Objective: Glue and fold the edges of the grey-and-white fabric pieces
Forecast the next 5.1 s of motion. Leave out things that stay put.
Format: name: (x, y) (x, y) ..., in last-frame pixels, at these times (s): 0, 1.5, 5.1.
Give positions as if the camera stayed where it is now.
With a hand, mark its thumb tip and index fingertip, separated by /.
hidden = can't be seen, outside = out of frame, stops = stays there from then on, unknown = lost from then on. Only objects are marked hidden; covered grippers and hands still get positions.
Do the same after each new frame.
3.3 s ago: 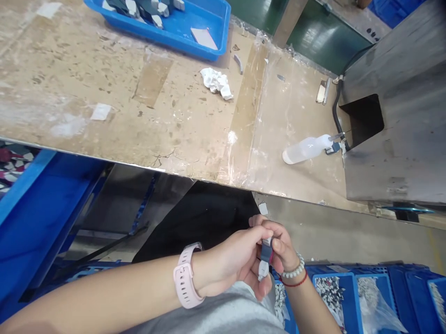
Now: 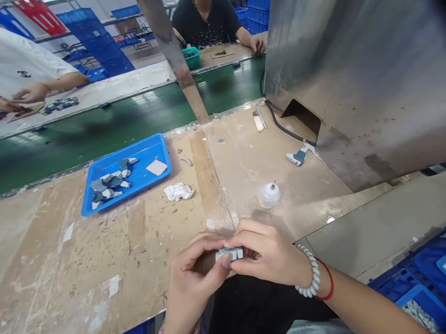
grey-and-white piece: (229, 254) (230, 260) (225, 242)
left hand: (228, 254)/(229, 249) (228, 257)/(230, 248) (227, 248)/(217, 226)
right hand: (229, 258)/(226, 253) (229, 266)/(224, 259) (241, 244)/(230, 245)

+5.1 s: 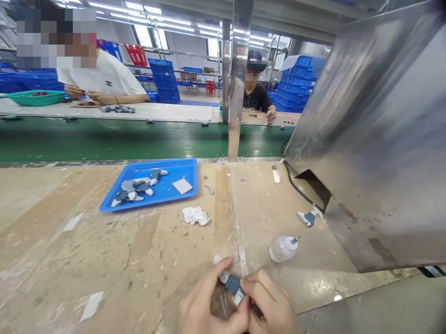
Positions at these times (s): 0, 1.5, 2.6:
grey-and-white piece: (233, 286) (243, 300) (249, 326)
left hand: (231, 295)/(230, 264) (242, 298)/(243, 285) outside/(244, 294)
right hand: (250, 294)/(238, 292) (258, 305)/(245, 299) (251, 331)/(255, 323)

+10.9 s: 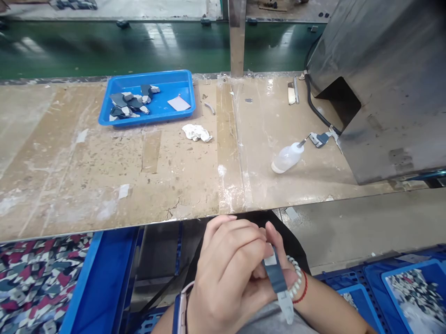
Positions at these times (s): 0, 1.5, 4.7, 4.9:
grey-and-white piece: (278, 281) (270, 276) hidden hidden
grey-and-white piece: (320, 139) (320, 139) (326, 222) (293, 245)
left hand: (276, 255)/(273, 255) (266, 248)/(259, 256) unknown
right hand: (267, 222)/(260, 256) (260, 237)/(253, 264) (330, 195)/(305, 194) (281, 205)/(265, 210)

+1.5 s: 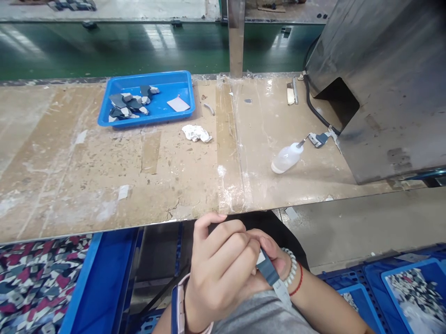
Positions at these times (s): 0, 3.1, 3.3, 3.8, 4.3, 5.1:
grey-and-white piece: (319, 139) (326, 222) (293, 245) (264, 250) (256, 243) (253, 214)
right hand: (261, 238)/(253, 264) (330, 195)/(305, 194) (281, 205)/(265, 210) (286, 223)/(254, 216) (247, 251)/(240, 223) (247, 225)/(243, 206)

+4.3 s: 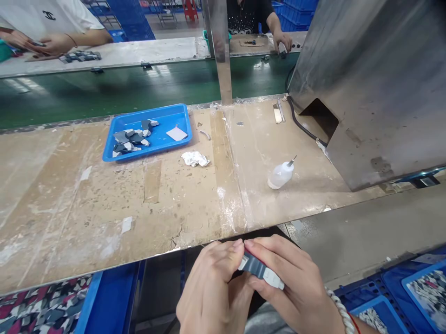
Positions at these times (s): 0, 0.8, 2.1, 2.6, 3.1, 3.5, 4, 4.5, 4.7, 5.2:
grey-and-white piece: (259, 269) (255, 238) (250, 228) (252, 224) (251, 236) (246, 229) (249, 230) (225, 220) (224, 221) (228, 205)
clear plastic glue bottle: (281, 175) (281, 175) (281, 175) (281, 175) (281, 175) (281, 175) (281, 175) (281, 175) (281, 175) (288, 183)
left hand: (247, 257)/(244, 252) (243, 247)/(242, 226) (236, 227)/(234, 218) unknown
right hand: (254, 276)/(243, 247) (251, 247)/(246, 229) (247, 236)/(243, 218) (250, 231)/(245, 219) (247, 243)/(236, 234) (245, 232)/(241, 222) (253, 234)/(245, 222) (282, 218)/(288, 214) (284, 200)/(301, 178) (278, 190)/(290, 181)

